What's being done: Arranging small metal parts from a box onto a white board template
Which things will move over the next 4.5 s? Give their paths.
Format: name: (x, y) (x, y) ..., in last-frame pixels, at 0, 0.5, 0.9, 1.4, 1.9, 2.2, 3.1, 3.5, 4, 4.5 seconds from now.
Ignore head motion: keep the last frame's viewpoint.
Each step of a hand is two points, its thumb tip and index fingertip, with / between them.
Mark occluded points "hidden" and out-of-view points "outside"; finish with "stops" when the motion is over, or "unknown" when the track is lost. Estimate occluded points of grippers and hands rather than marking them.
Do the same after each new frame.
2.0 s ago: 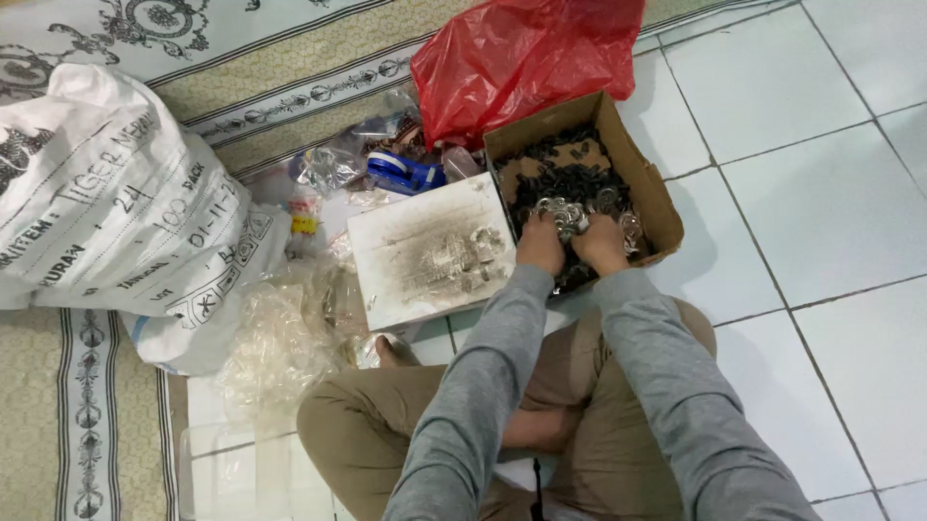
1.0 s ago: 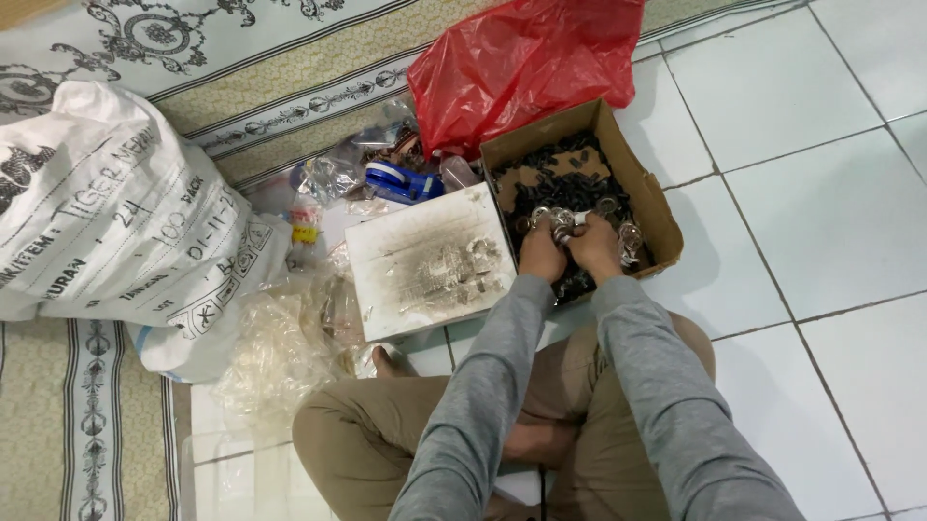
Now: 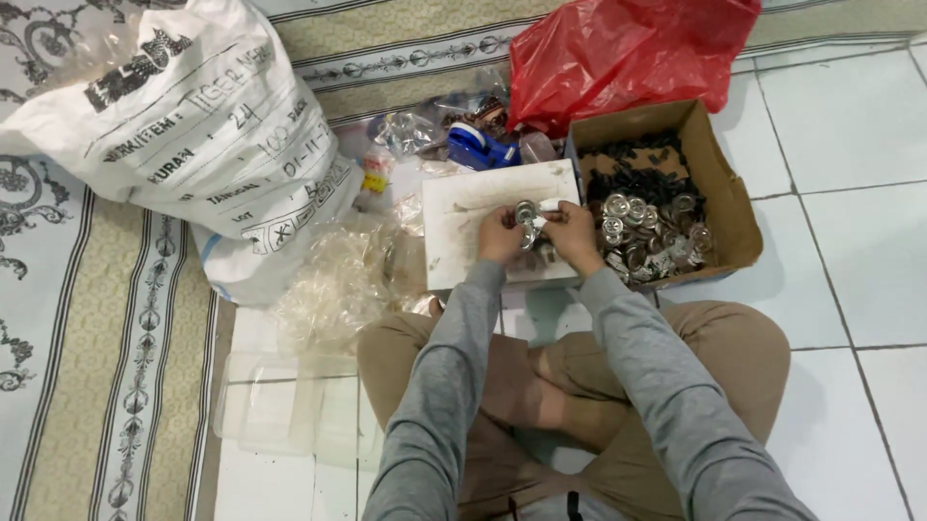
bunch of round silver metal parts: (530, 221) (508, 220) (511, 227) (511, 227) (511, 227) (511, 227) (511, 227) (511, 227) (511, 227) (511, 219)
round silver metal part: hidden hidden hidden hidden hidden hidden (626, 210) (580, 209) (500, 210) hidden
round silver metal part: hidden hidden hidden hidden hidden hidden (645, 223) (608, 208) (529, 219) (523, 221)
left hand: (524, 225)/(522, 211) (521, 250)/(514, 219) (594, 241)/(598, 222) (611, 221)/(605, 196) (605, 220)/(610, 203) (619, 214)/(635, 207) (613, 223)/(612, 222) (573, 208)/(577, 197) (494, 220)/(490, 209) (507, 222)/(507, 216)
right hand: (541, 222)/(546, 212) (531, 244)/(533, 219) (653, 221)/(666, 206) (639, 235)/(630, 204) (638, 232)/(629, 213) (640, 232)/(633, 212) (649, 226)/(651, 213) (611, 210)/(618, 197) (537, 219)/(539, 214) (536, 218)/(541, 208)

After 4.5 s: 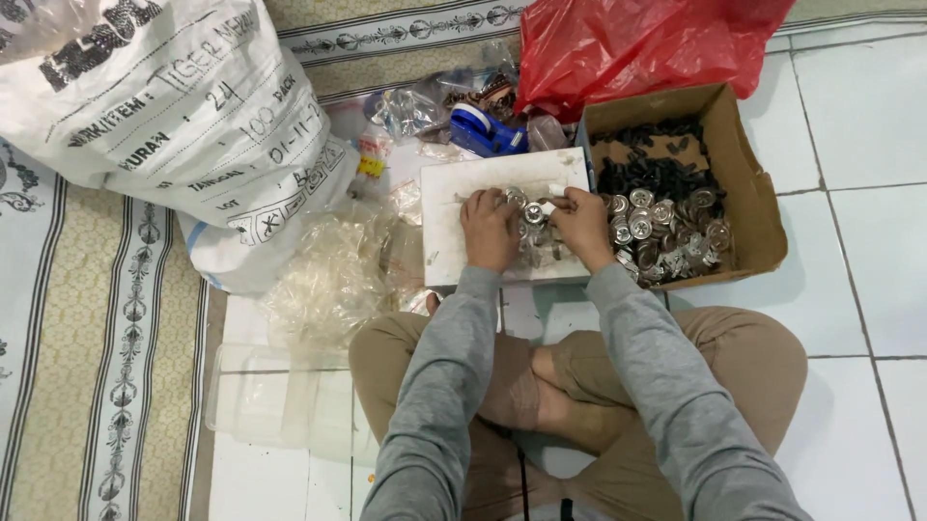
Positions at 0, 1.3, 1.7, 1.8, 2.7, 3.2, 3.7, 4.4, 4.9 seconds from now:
small clear plastic bag: hidden hidden hidden hidden (326, 264) (305, 253) (440, 267) (470, 278) (490, 300)
left hand: (517, 215)/(518, 209) (493, 206)/(481, 184) (500, 228)/(488, 189) (503, 230)/(498, 193) (353, 282)/(319, 286) (306, 265)/(306, 263) (411, 266)/(422, 266) (482, 325)/(485, 323) (498, 336)/(495, 331)
right hand: (547, 210)/(553, 199) (561, 206)/(559, 183) (554, 226)/(540, 204) (548, 228)/(536, 214) (533, 253)/(539, 227) (539, 247)/(548, 230) (495, 309)/(509, 276) (512, 310)/(516, 290) (518, 310)/(521, 295)

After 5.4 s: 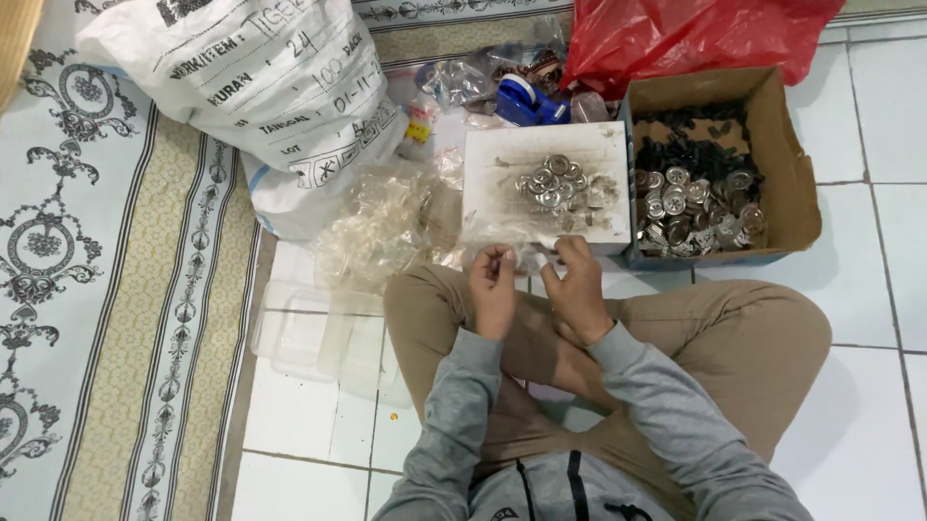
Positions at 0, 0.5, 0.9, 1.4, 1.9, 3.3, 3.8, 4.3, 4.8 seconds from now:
small clear plastic bag: (514, 243) (514, 261) (526, 229) (486, 160) (480, 164) (498, 179) (496, 169) (492, 165) (480, 168)
left hand: (508, 253)/(510, 250) (500, 246)/(483, 242) (523, 225)/(524, 225) (510, 180)/(510, 184) (507, 182)/(507, 182) (529, 192)/(538, 170) (512, 178)/(515, 159) (503, 170)/(505, 152) (506, 179)/(504, 156)
right hand: (550, 259)/(551, 257) (537, 258)/(545, 255) (563, 231)/(564, 230) (546, 192)/(563, 162) (557, 189)/(554, 170) (546, 192)/(547, 184) (538, 174)/(549, 169) (542, 161)/(539, 174) (590, 166)/(598, 148)

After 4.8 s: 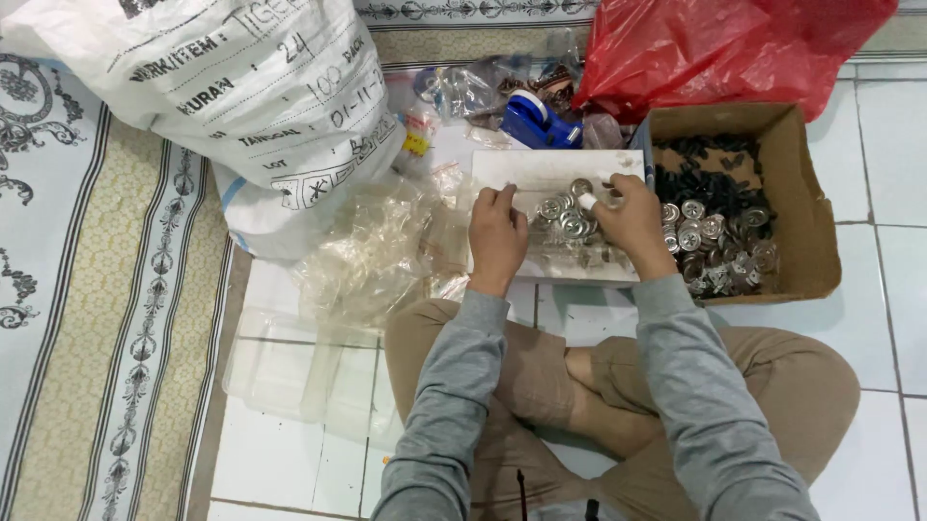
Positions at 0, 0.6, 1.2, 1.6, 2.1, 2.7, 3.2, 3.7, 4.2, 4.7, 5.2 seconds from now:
left hand: (514, 213)/(512, 188) (508, 212)/(509, 202) (518, 210)/(516, 204) (529, 208)/(532, 199) (524, 217)/(535, 198) (521, 216)/(521, 209) (524, 214)/(519, 210) (525, 210)/(522, 202) (540, 208)/(546, 199) (514, 212)/(509, 194) (508, 208)/(506, 203)
right hand: (601, 201)/(609, 181) (549, 224)/(551, 203) (555, 203)/(564, 191) (535, 212)/(547, 203) (539, 213)/(546, 200) (583, 218)/(601, 199) (556, 231)/(576, 212) (579, 204)/(585, 194) (544, 205)/(551, 199) (547, 203)/(553, 190) (554, 226)/(566, 201)

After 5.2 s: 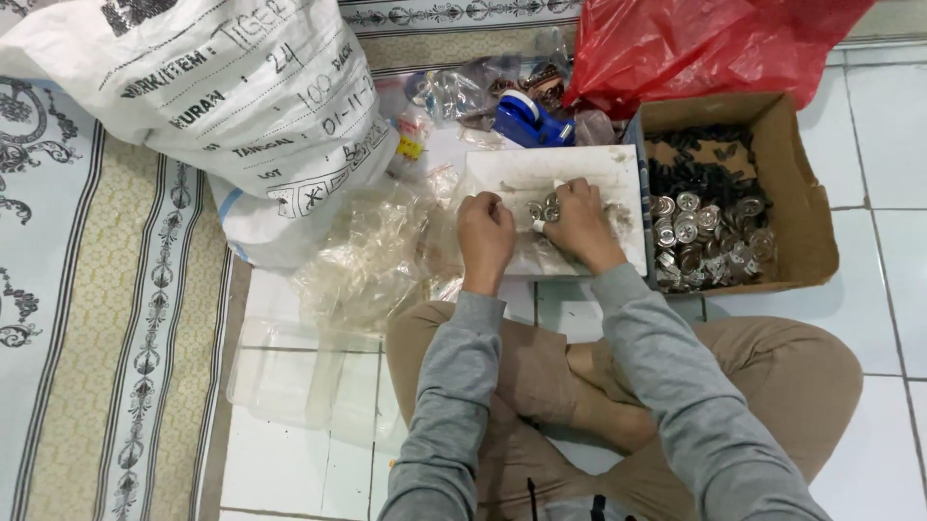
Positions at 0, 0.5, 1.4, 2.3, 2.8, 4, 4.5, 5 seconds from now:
left hand: (501, 210)/(499, 205) (507, 210)/(505, 208) (508, 208)/(506, 195) (492, 199)/(492, 192) (504, 205)/(504, 196) (479, 191)/(482, 187) (501, 196)/(508, 192) (508, 201)/(512, 198)
right hand: (547, 226)/(559, 201) (551, 212)/(559, 204) (521, 207)/(523, 193) (530, 222)/(538, 199) (535, 206)/(549, 189) (507, 245)/(508, 247) (539, 231)/(535, 211) (547, 230)/(539, 210)

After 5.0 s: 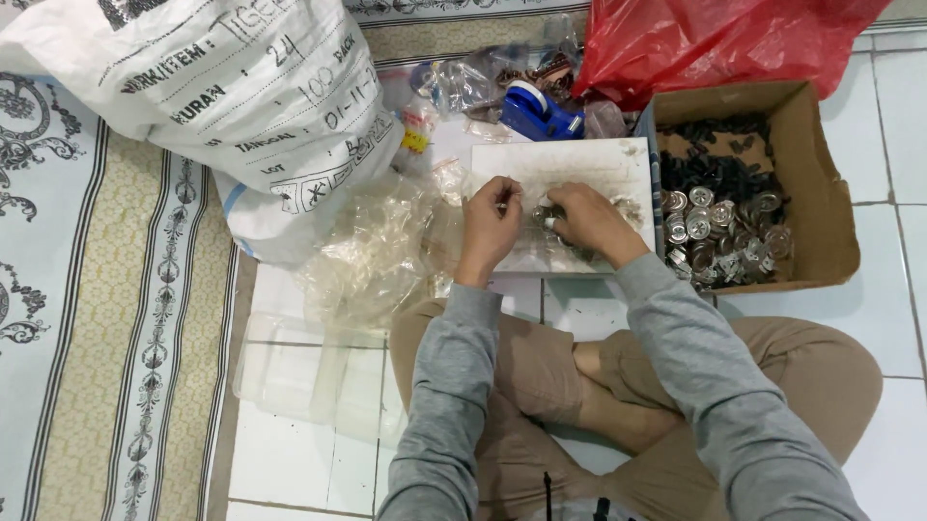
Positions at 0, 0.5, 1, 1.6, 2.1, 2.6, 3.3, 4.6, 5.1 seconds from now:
small clear plastic bag: (485, 198) (483, 198) (479, 198) (507, 199) (510, 204) (493, 199) (498, 203) (506, 195) (513, 182)
round silver metal part: hidden (545, 210) (548, 208) (526, 194) (527, 194) (511, 190) (515, 192) hidden hidden
left hand: (516, 196)/(520, 192) (509, 196)/(512, 187) (508, 197)/(513, 187) (516, 195)/(517, 194) (517, 196)/(515, 195) (490, 197)/(490, 194) (499, 195)/(499, 196) (505, 195)/(501, 198) (496, 200)/(493, 180)
right hand: (557, 225)/(549, 204) (546, 228)/(549, 203) (547, 226)/(551, 200) (529, 204)/(532, 177) (585, 245)/(585, 222) (579, 249)/(581, 204) (553, 229)/(563, 194) (519, 190)/(535, 155) (540, 183)/(540, 139)

